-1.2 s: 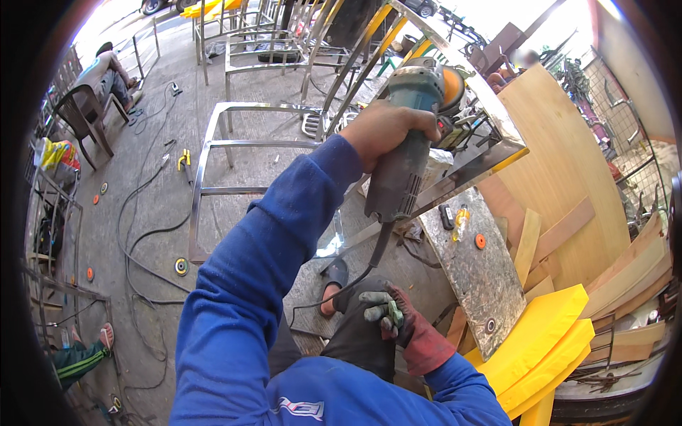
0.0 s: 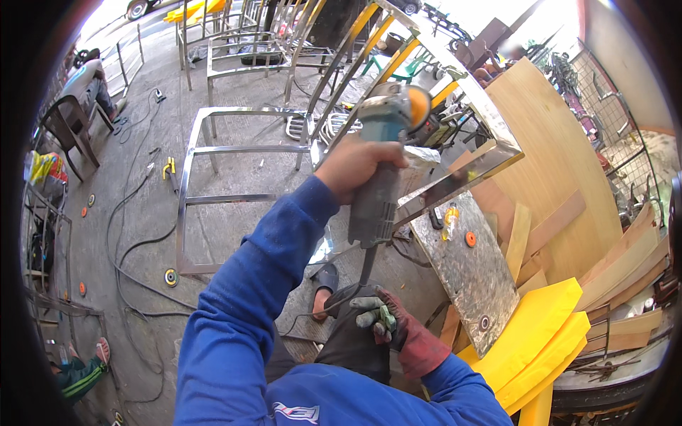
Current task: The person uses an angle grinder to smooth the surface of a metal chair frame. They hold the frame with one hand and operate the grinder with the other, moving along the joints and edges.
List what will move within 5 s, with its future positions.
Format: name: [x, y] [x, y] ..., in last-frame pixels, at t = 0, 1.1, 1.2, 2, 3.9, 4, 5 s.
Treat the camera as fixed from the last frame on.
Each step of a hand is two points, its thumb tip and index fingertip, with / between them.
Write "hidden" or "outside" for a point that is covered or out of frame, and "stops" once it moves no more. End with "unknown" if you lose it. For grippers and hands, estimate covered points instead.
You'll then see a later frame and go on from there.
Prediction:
teal angle grinder with orange disc: [382, 154] [369, 169] [371, 165] [392, 136] [306, 242] [306, 243] [262, 222]
stainless steel chair frame: [312, 147] [312, 147] [312, 147] [312, 147] [312, 147] [312, 147] [301, 180]
green polishing compound bar: [386, 316] [388, 318] [388, 316] [389, 317] [394, 318] [394, 320] [463, 232]
left hand: [404, 157]/[400, 157] [385, 172]/[382, 168] [389, 170]/[387, 164] [404, 145]/[404, 143] [316, 247]/[299, 234] [317, 248]/[304, 237] [269, 221]/[271, 216]
right hand: [381, 289]/[356, 304] [381, 289]/[358, 305] [381, 288]/[358, 305] [382, 289]/[359, 304] [387, 291]/[365, 308] [386, 291]/[365, 308] [469, 185]/[446, 160]

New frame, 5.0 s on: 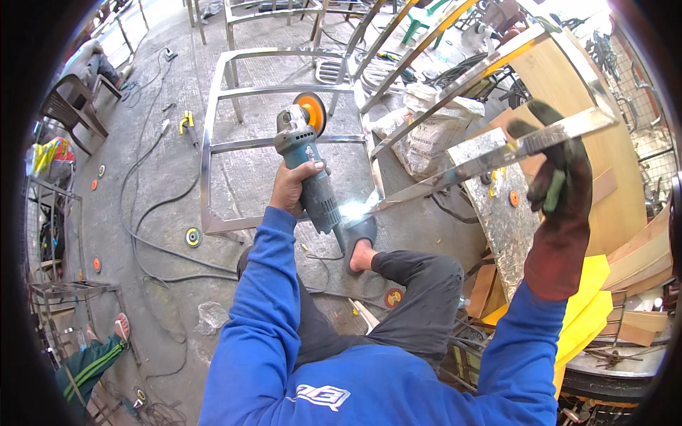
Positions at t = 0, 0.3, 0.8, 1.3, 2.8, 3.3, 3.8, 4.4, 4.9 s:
teal angle grinder with orange disc: [308, 166] [306, 186] [327, 216] [349, 202] [355, 199] [361, 200] [366, 204] [384, 207] [392, 212]
stainless steel chair frame: [364, 115] [374, 121] [399, 156] [393, 176] [394, 174] [396, 174] [397, 172] [395, 169] [392, 166]
green polishing compound bar: [554, 190] [531, 174] [517, 340] [481, 397] [480, 392] [478, 393] [478, 393] stops
left hand: [317, 164]/[318, 160] [312, 182]/[317, 179] [332, 209]/[340, 207] [359, 221]/[338, 196] [367, 213]/[348, 193] [375, 210]/[363, 193] [380, 213]/[373, 199] [396, 222]/[392, 205] [409, 228]/[402, 208]
right hand: [572, 142]/[533, 111] [538, 125]/[513, 124] [548, 300]/[522, 289] [510, 377]/[501, 355] [508, 377]/[496, 359] [511, 376]/[493, 360] [508, 374]/[492, 359] [505, 372]/[492, 356] [508, 367]/[493, 355]

